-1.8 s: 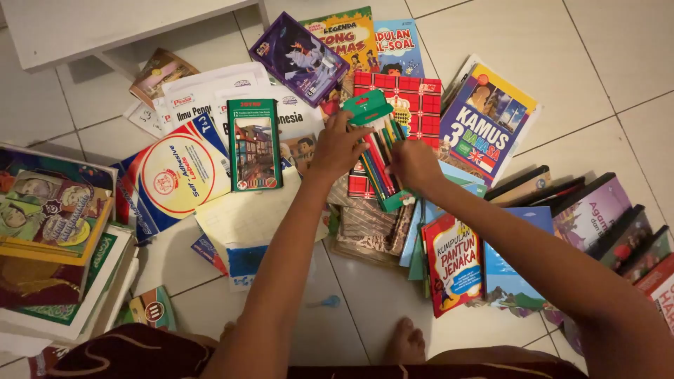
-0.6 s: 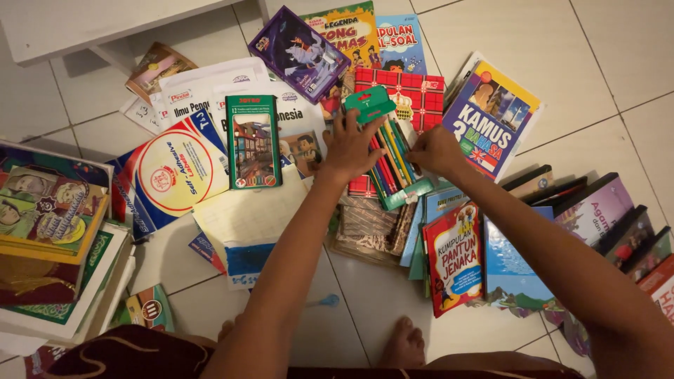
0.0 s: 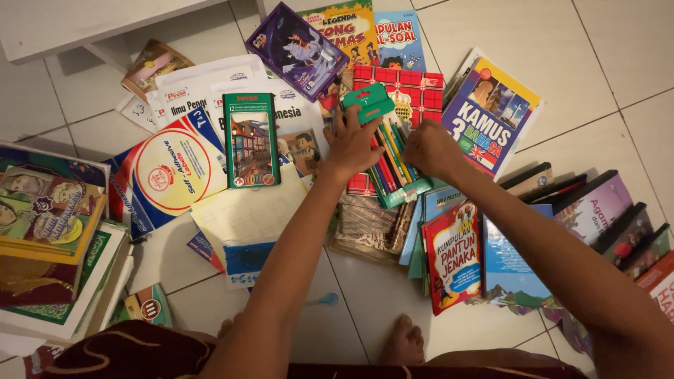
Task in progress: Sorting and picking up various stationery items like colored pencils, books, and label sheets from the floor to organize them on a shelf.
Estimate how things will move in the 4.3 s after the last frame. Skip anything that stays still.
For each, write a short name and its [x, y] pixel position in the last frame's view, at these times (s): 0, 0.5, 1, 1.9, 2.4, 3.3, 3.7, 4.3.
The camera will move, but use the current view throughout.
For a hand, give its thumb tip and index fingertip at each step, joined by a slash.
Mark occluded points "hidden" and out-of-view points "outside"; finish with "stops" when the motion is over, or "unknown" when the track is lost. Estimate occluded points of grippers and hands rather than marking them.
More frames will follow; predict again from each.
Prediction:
left hand: [383, 151]/[380, 122] [381, 151]/[377, 127] [382, 150]/[378, 131] [379, 152]/[379, 126] [380, 150]/[376, 132] [379, 151]/[377, 132] [399, 170]/[387, 127] [400, 168]/[378, 129]

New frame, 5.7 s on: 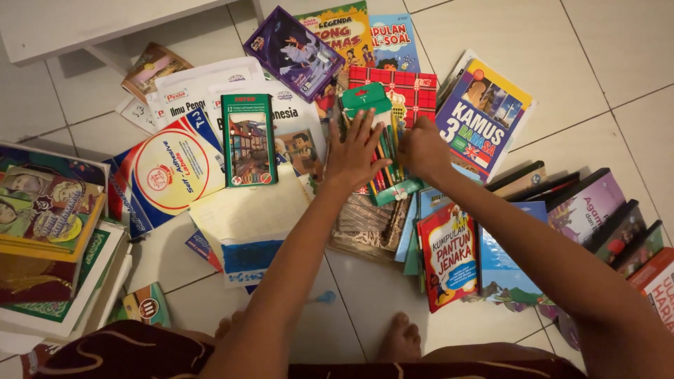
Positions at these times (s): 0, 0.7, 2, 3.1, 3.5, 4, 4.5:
green tray of colored pencils: [384, 147] [383, 147] [379, 147] [380, 147] [379, 145] [371, 143] [364, 134]
left hand: [393, 161]/[381, 124] [394, 160]/[385, 131] [374, 148]/[370, 120] [371, 162]/[377, 121] [367, 161]/[370, 117] [348, 144]/[346, 135] [342, 137]/[338, 122]
right hand: [400, 155]/[401, 150] [393, 140]/[402, 138] [379, 151]/[382, 150] [405, 160]/[412, 153] [402, 155]/[407, 142] [395, 151]/[399, 144] [392, 148]/[392, 140]

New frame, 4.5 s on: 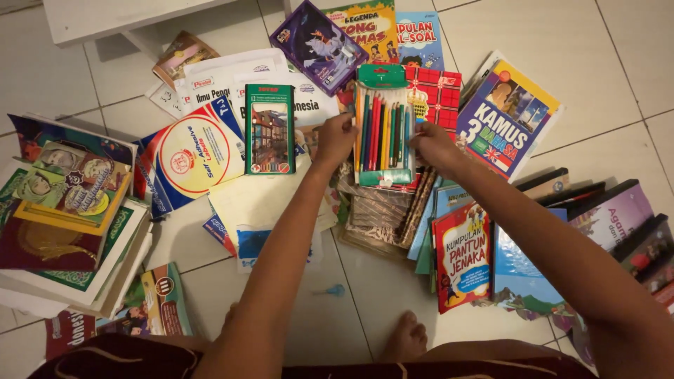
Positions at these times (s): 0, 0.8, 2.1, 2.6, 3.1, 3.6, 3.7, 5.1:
green tray of colored pencils: [382, 128] [383, 115] [384, 145] [401, 138] [416, 123] [434, 108] [445, 105] [428, 125]
green colored pencil box: [270, 130] [270, 130] [270, 130] [270, 130] [268, 125] [313, 105] [320, 108] [337, 147]
left hand: [360, 130]/[357, 116] [350, 115]/[352, 106] [366, 130]/[374, 116] [388, 116]/[396, 102] [302, 129]/[248, 108] [319, 142]/[316, 71] [322, 144]/[324, 75] [361, 180]/[358, 118]
right hand: [409, 143]/[410, 136] [419, 123]/[417, 115] [422, 133]/[426, 123] [418, 137]/[418, 133] [433, 127]/[433, 125] [451, 115]/[454, 111] [461, 109]/[462, 103] [420, 149]/[439, 136]

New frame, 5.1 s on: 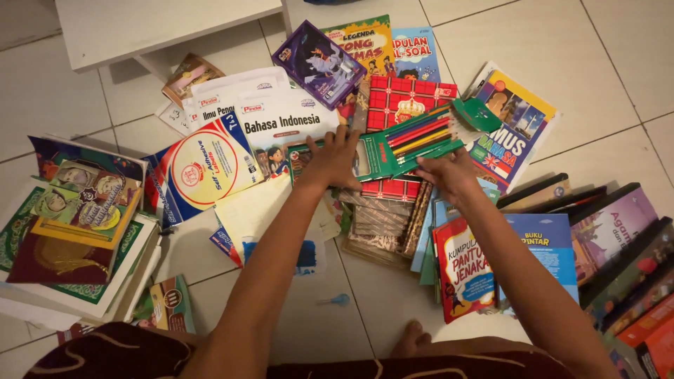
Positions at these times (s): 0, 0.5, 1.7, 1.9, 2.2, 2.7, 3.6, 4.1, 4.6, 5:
green tray of colored pencils: [427, 138] [431, 132] [395, 145] [396, 145] [397, 145] [397, 141] [393, 144] [405, 148] hidden hidden
green colored pencil box: [339, 161] [349, 159] [306, 154] [307, 155] [306, 155] [311, 160] [334, 150] [361, 157] [380, 153] [387, 130]
left hand: [364, 192]/[358, 133] [375, 190]/[364, 129] [327, 186]/[345, 128] [328, 186]/[349, 130] [329, 185]/[349, 131] [335, 187]/[348, 132] [356, 184]/[374, 122] [379, 194]/[393, 128] [335, 136]/[305, 116] [342, 121]/[339, 125]
right hand: [420, 162]/[439, 148] [408, 154]/[427, 143] [388, 149]/[384, 144] [386, 148]/[383, 145] [381, 151]/[373, 146] [378, 161]/[365, 154] [413, 147]/[421, 140] [405, 143]/[407, 151] [421, 136]/[419, 142] [426, 128]/[433, 117]

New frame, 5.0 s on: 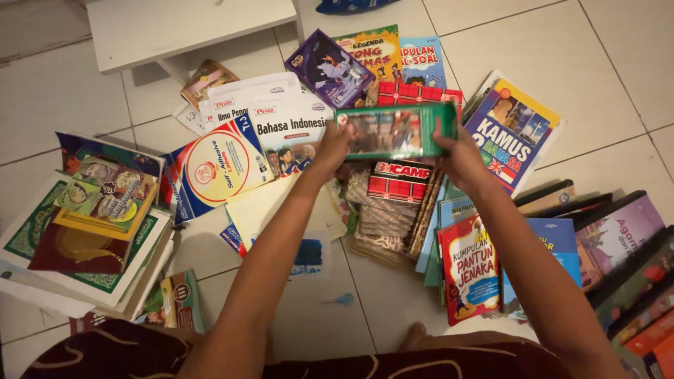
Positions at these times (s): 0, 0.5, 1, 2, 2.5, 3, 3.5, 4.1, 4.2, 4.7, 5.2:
green colored pencil box: [394, 132] [422, 84] outside hidden hidden hidden hidden hidden hidden hidden hidden
left hand: [351, 124]/[347, 127] [399, 115]/[394, 116] outside unknown
right hand: [431, 130]/[438, 121] [413, 96]/[414, 92] outside unknown

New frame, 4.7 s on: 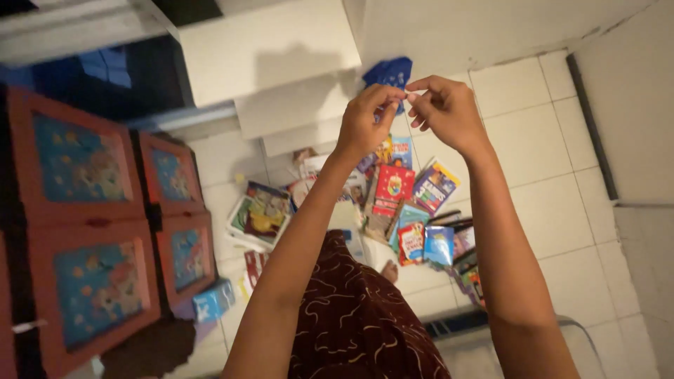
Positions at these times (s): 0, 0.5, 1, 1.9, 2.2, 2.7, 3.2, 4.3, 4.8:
stack of cream label sheets: [343, 219] [343, 219] [347, 199] [341, 183] [334, 192] [334, 192] stops
left hand: [397, 105]/[406, 96] [370, 183]/[370, 177] [342, 195]/[340, 187] [339, 183]/[333, 177] [316, 188]/[317, 186] [312, 191]/[314, 190] [312, 195]/[310, 191] [325, 188]/[315, 180] [321, 212]/[325, 198]
right hand: [412, 99]/[407, 91] [392, 176]/[389, 174] [356, 188]/[353, 183] [349, 184]/[368, 181] [342, 195]/[344, 193] [344, 193]/[346, 188] [350, 189]/[352, 186] [342, 191]/[343, 187] [346, 189]/[350, 184]

